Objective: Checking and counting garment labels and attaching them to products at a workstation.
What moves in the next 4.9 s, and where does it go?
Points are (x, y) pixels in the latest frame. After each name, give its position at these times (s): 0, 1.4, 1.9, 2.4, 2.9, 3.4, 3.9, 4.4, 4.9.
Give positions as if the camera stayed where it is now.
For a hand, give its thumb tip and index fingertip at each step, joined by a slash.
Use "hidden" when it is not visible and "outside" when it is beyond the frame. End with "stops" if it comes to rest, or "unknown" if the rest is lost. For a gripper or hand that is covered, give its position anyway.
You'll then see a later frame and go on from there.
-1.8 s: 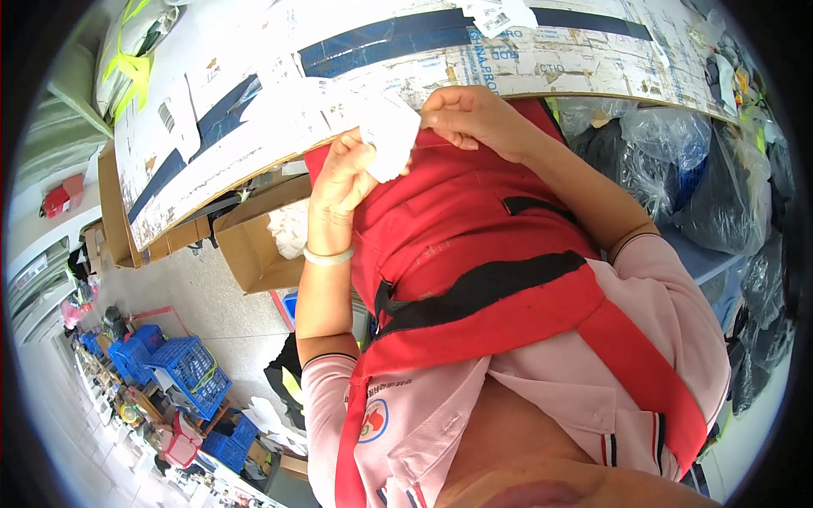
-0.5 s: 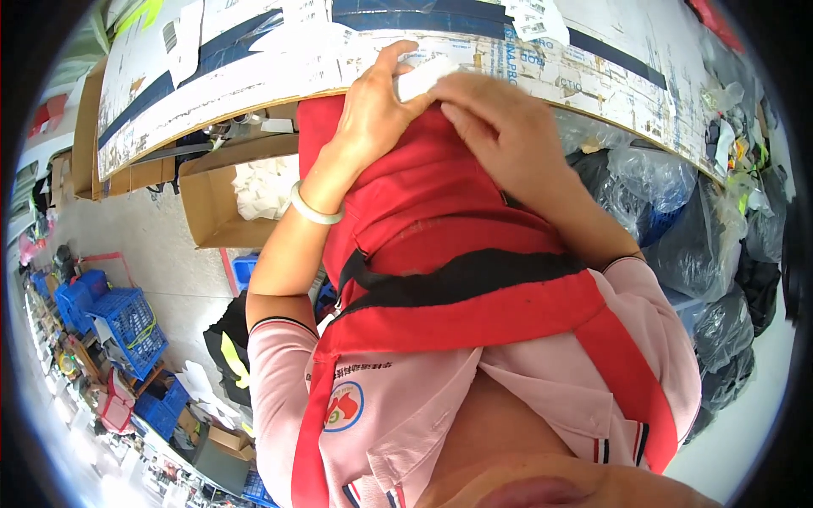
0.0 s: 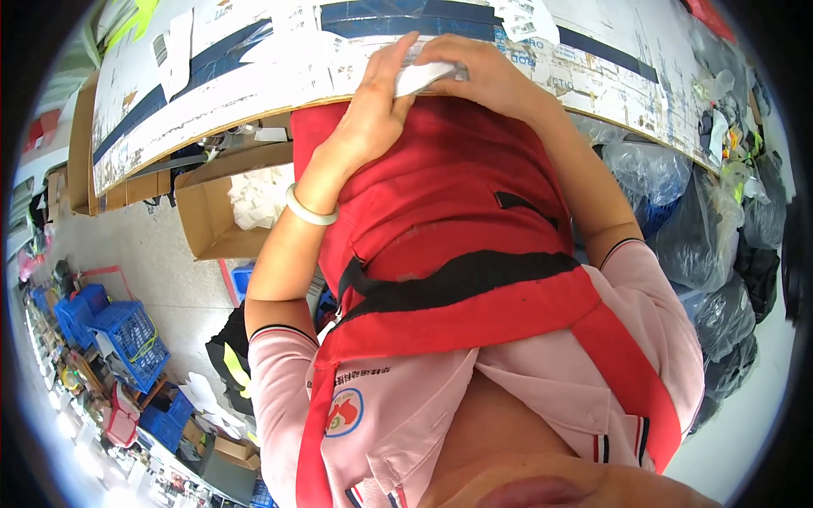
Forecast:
first stack of white garment labels: (426, 77) outside stops
second stack of white garment labels: (526, 18) (532, 12) (520, 21) (526, 12) (516, 24) (535, 24) (506, 21) (509, 21) (514, 21)
left hand: (410, 94)/(416, 36) (423, 71)/(429, 49) (504, 71)/(514, 53) (502, 67)/(513, 50) (499, 66)/outside (513, 39)/(507, 17) (491, 36)/(475, 10) (503, 44)/(490, 14) (500, 42)/(489, 11)
right hand: (435, 89)/(418, 59) (546, 32)/(551, 7) (502, 22)/outside (514, 27)/(511, 5) (515, 44)/(507, 20) (557, 51)/(558, 36) (541, 64)/(534, 53) (520, 41)/(517, 37) (528, 57)/(527, 50)

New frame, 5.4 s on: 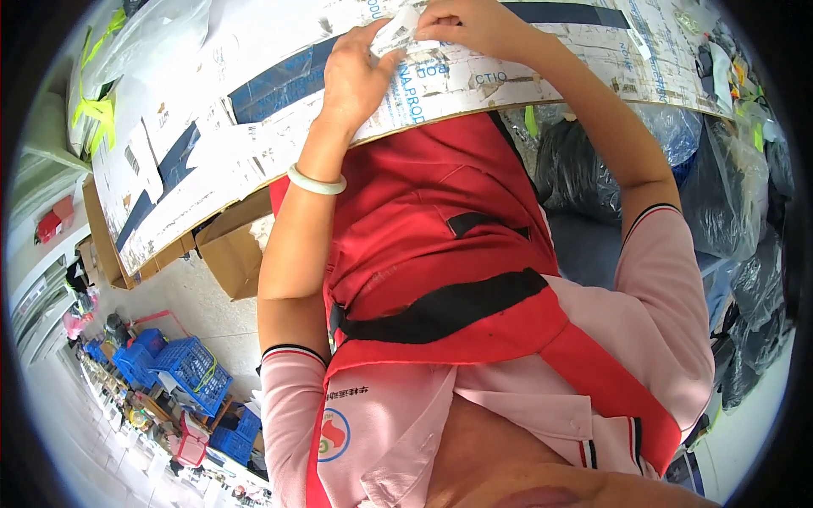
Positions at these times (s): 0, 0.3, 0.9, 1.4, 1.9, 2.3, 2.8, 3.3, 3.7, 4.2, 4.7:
second stack of white garment labels: (396, 32) (401, 36) (400, 34) (385, 53) (400, 40) (395, 47) (388, 59) (389, 60) (401, 53) stops
left hand: (405, 56)/(385, 20) (407, 58)/(384, 22) (402, 59)/(377, 24) (403, 64)/(357, 12) (419, 60)/(381, 5) (406, 63)/(378, 14) (388, 78)/(359, 28) (386, 80)/(342, 30) (386, 74)/(376, 35) (386, 68)/(381, 36) (389, 68)/(383, 35)
right hand: (427, 39)/(430, 36) (427, 47)/(413, 13) (423, 29)/outside (404, 74)/(382, 27) outside outside (407, 71)/(386, 36) (401, 73)/(392, 47) (408, 72)/(393, 34) (412, 52)/(403, 35) (429, 3)/outside

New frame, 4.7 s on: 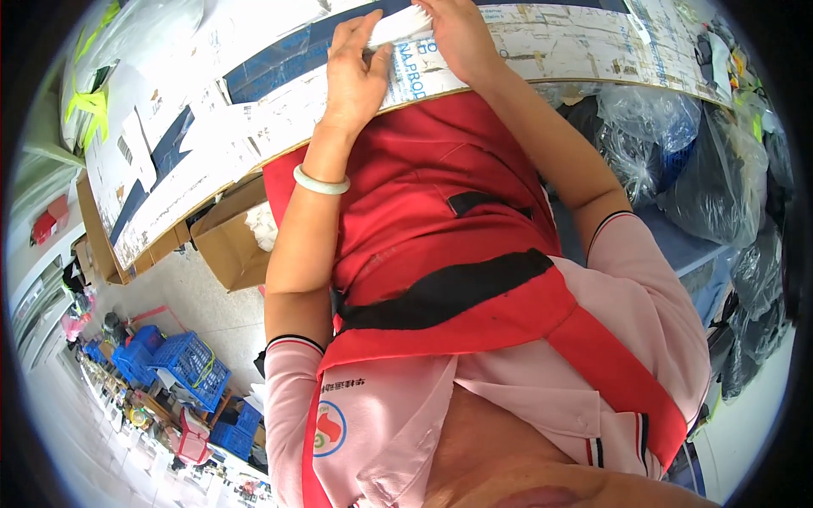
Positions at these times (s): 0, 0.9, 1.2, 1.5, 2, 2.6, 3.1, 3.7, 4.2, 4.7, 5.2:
second stack of white garment labels: (400, 25) (403, 32) (416, 30) (411, 35) (415, 29) (389, 42) (354, 107) (332, 105) (345, 99) (349, 82) (349, 85)
rubber band: hidden hidden hidden hidden outside outside (381, 108) (322, 130) hidden hidden hidden
left hand: (389, 46)/(383, 14) (393, 48)/(391, 23) (409, 45)/(401, 23) (403, 50)/(396, 32) (405, 46)/(398, 24) (389, 58)/(392, 38) (335, 129)/(359, 98) (330, 114)/(313, 96) (347, 121)/(329, 84) (341, 100)/(317, 57) (338, 104)/(314, 58)
right hand: outside (407, 42)/(398, 15) (415, 36)/(409, 10) outside outside (397, 42)/(398, 42) (386, 81)/(387, 100) (343, 143)/(332, 135) (347, 105)/(338, 81) (352, 95)/(340, 72) (355, 100)/(327, 75)

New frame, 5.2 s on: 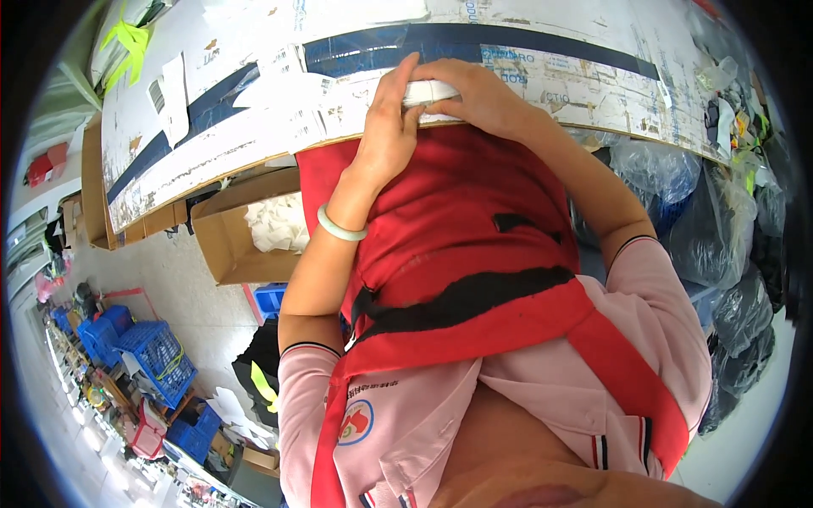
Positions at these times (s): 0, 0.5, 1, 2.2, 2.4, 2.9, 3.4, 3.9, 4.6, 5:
first stack of white garment labels: (391, 10) (391, 10) (391, 10) (391, 10) (391, 10) (391, 10) (391, 10) (391, 10) (402, 13) (444, 54)
second stack of white garment labels: (429, 91) (400, 32) (391, 28) (394, 27) (394, 27) (394, 27) (394, 27) (394, 27) (400, 31) (411, 59)
rubber band: hidden hidden hidden (417, 79) (417, 96) (408, 138) (438, 137) (491, 110) (484, 102) (491, 64)
left hand: (416, 106)/(414, 55) (387, 100)/(372, 65) (391, 101)/(386, 71) (405, 89)/(407, 91) (399, 98)/(405, 99) (365, 119)/(375, 112) (384, 94)/(397, 76) (416, 50)/outside (407, 49)/(383, 0) (431, 64)/(434, 76)
right hand: (433, 107)/(414, 75) (405, 43)/(395, 18) (399, 37)/(391, 14) (415, 83)/(409, 84) (425, 91)/(417, 99) (447, 155)/(435, 164) (456, 155)/(430, 159) (484, 122)/(459, 99) (474, 106)/(457, 89) (480, 57)/(457, 36)

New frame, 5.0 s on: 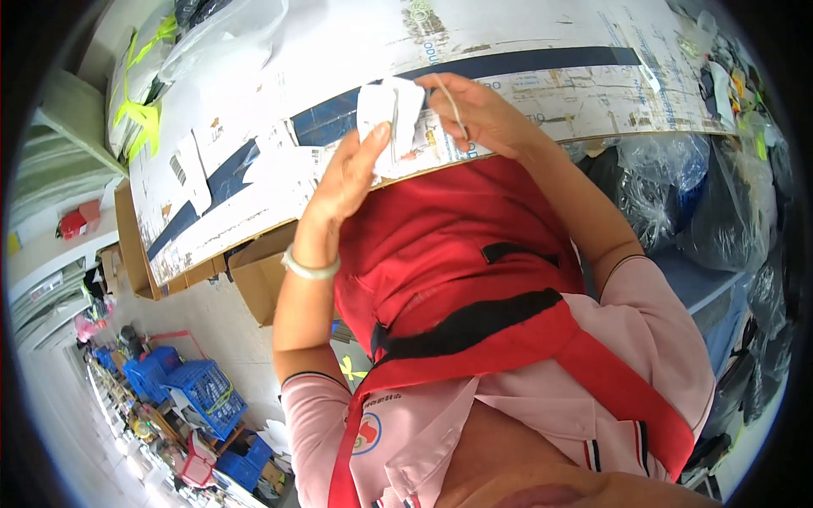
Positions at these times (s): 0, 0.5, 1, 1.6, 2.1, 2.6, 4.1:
first stack of white garment labels: (404, 112) (409, 148) (413, 154) (396, 157) (391, 159) (404, 181) (407, 125)
second stack of white garment labels: (379, 122) (387, 154) (391, 159) (391, 159) (384, 164) (398, 185) (406, 133)
rubber band: (452, 108) (440, 135) (438, 140) (427, 153) (418, 164) hidden (389, 150)
left hand: (391, 127)/(406, 130) (380, 148)/(416, 148) (388, 149)/(417, 151) (411, 160)/(387, 126) (377, 164)/(404, 166) (379, 188)/(418, 173) (414, 149)/(384, 115)
right hand: (437, 106)/(417, 86) (420, 135)/(396, 118) (422, 137)/(399, 127) (403, 148)/(381, 148) (424, 178)/(422, 183) (419, 165)/(411, 169) (422, 218)/(405, 204)

